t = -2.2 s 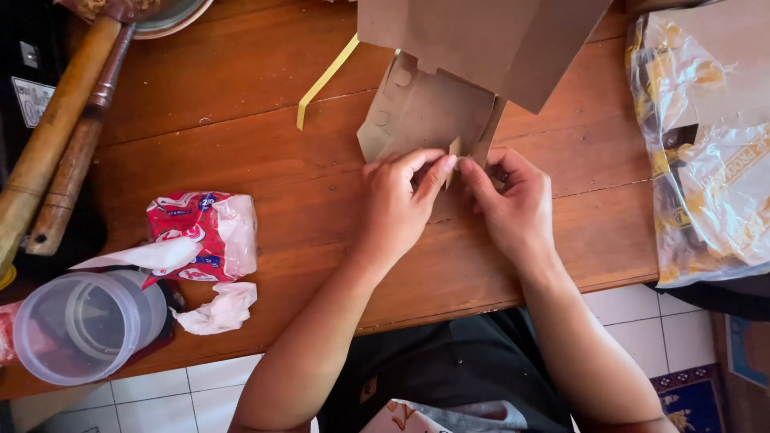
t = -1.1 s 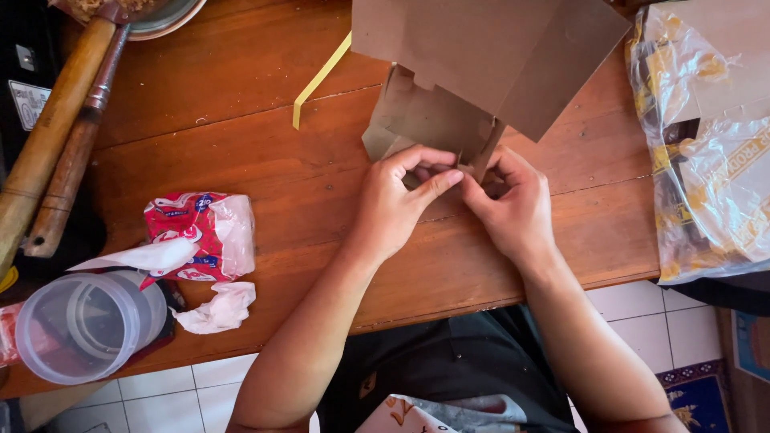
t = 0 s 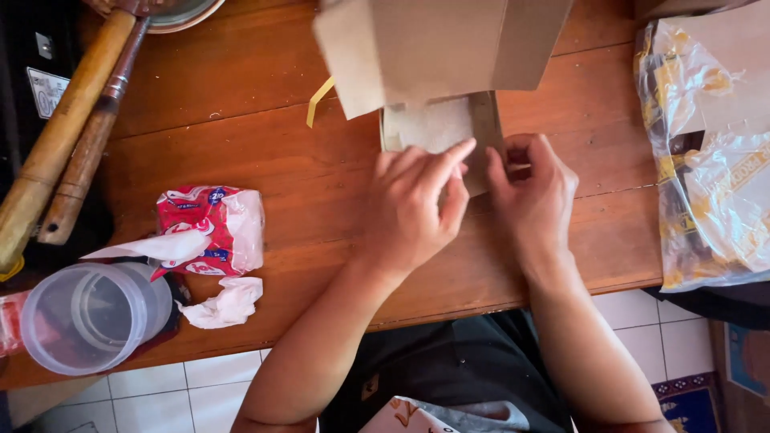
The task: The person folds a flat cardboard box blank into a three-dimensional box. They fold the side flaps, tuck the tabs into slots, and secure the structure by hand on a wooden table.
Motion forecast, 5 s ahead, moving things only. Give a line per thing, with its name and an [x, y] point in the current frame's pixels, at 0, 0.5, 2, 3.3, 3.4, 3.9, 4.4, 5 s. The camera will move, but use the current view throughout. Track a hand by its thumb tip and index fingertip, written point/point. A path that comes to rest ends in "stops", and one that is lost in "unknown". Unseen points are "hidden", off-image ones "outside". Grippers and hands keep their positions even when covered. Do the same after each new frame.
brown cardboard box: [439, 90] [424, 82] [373, 116] [386, 131] [390, 133] [409, 143] [396, 143] [404, 147]
left hand: [452, 175]/[478, 143] [414, 162]/[431, 164] [422, 140]/[421, 135] [435, 147]/[437, 144] [443, 148]/[442, 143] [450, 154]/[452, 149] [449, 157]/[448, 152] [446, 158]/[453, 159]
right hand: [490, 152]/[506, 151] [514, 123]/[520, 111] [460, 138]/[469, 113] [454, 129]/[460, 128] [451, 132]/[462, 132] [461, 140]/[471, 139] [457, 144]/[465, 144] [460, 145]/[468, 147]

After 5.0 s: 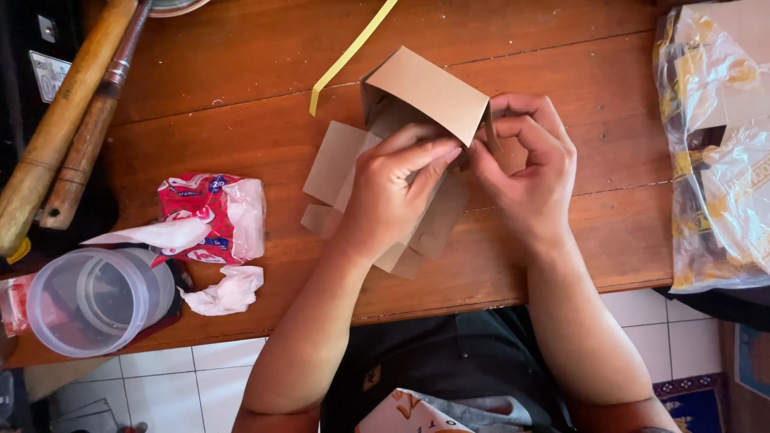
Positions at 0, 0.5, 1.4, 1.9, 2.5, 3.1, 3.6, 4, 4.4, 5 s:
brown cardboard box: [411, 138] [407, 149] [399, 150] [401, 138] [411, 137] [510, 108] [472, 126] [472, 130] [478, 171] [460, 178]
left hand: [455, 151]/[462, 152] [458, 151]/[452, 140] [448, 146]/[447, 133] [436, 138]/[450, 125] [435, 145]/[436, 146] [447, 159]/[443, 182] [425, 165]/[406, 185] [406, 124]/[406, 126] [400, 114]/[373, 162] [382, 110]/[388, 118]
right hand: [470, 138]/[478, 140] [469, 136]/[475, 136] [466, 143]/[473, 131] [468, 133]/[472, 128] [502, 122]/[506, 108] [571, 96]/[551, 96] [526, 107]/[540, 89] [518, 96]/[526, 73] [516, 111]/[555, 35] [531, 106]/[534, 95]

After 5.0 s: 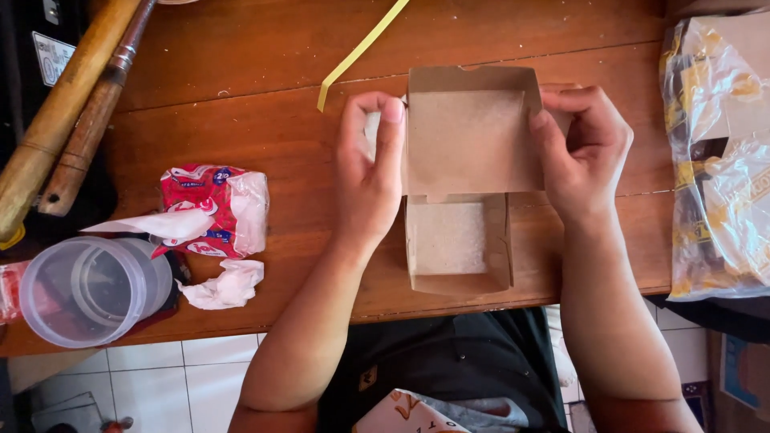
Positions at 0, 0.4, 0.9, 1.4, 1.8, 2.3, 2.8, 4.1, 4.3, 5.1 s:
brown cardboard box: [466, 180] [464, 173] [469, 166] [476, 169] [461, 154] [436, 165] [446, 164] [427, 173] [420, 173] [514, 160]
left hand: [392, 108]/[397, 117] [418, 129]/[403, 69] [420, 135]/[429, 91] [443, 141]/[415, 74] [499, 182]/[503, 137] [463, 162]/[460, 156] [482, 167]/[475, 160] [484, 182]/[473, 152] [480, 180]/[470, 155] [479, 162]/[424, 112]
right hand: [538, 111]/[541, 100] [568, 122]/[573, 130] [530, 128]/[565, 93] [553, 104]/[548, 93] [550, 122]/[543, 96] [503, 154]/[520, 135] [529, 145]/[528, 137] [505, 161]/[504, 160] [498, 170]/[495, 163] [607, 101]/[613, 119]

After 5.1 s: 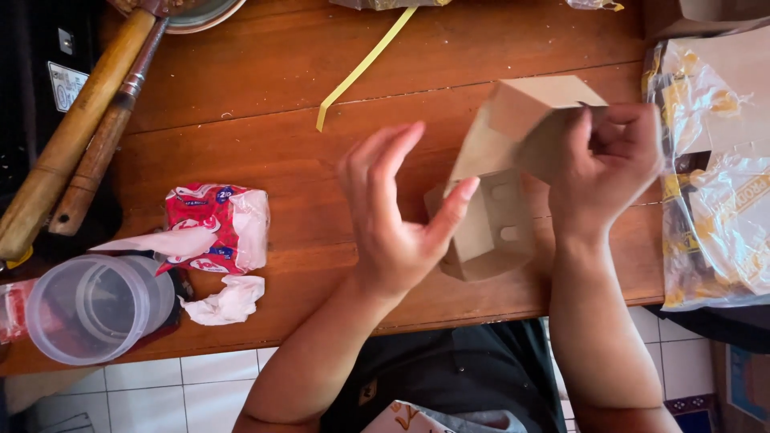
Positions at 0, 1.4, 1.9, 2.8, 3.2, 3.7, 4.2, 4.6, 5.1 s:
brown cardboard box: [505, 174] [450, 146] [468, 147] [472, 154] [451, 159] [426, 177] [455, 182] [456, 193] [455, 186]
left hand: [468, 179]/[415, 133] [405, 162]/[405, 149] [415, 160]/[410, 146] [433, 168]/[415, 152] [427, 164]/[418, 129] [343, 155]/[327, 92] [398, 138]/[383, 102] [381, 137]/[386, 123] [399, 152]/[405, 110]
right hand: [590, 118]/[597, 135] [453, 158]/[455, 160] [448, 158]/[467, 167] [447, 151]/[456, 145] [442, 150]/[450, 167] [469, 190]/[488, 120] [509, 116]/[510, 93] [508, 120]/[496, 93] [483, 149]/[478, 108]

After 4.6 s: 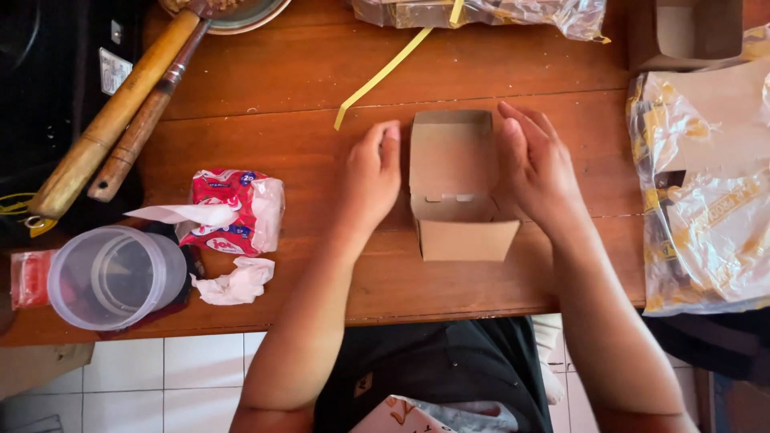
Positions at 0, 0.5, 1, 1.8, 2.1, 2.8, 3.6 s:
brown cardboard box: [460, 190] [458, 185] [457, 187] [457, 192] [454, 183] [469, 188] [494, 149]
left hand: [395, 135]/[399, 125] [410, 150]/[418, 113] [425, 159]/[434, 120] [437, 153]/[439, 100] [435, 153]/[439, 111] [473, 145]/[463, 114] [458, 194]/[436, 193]
right hand: [510, 125]/[500, 103] [485, 154]/[482, 117] [470, 161]/[464, 118] [452, 141]/[447, 99] [457, 134]/[483, 81] [485, 168]/[487, 148] [502, 184]/[527, 184]

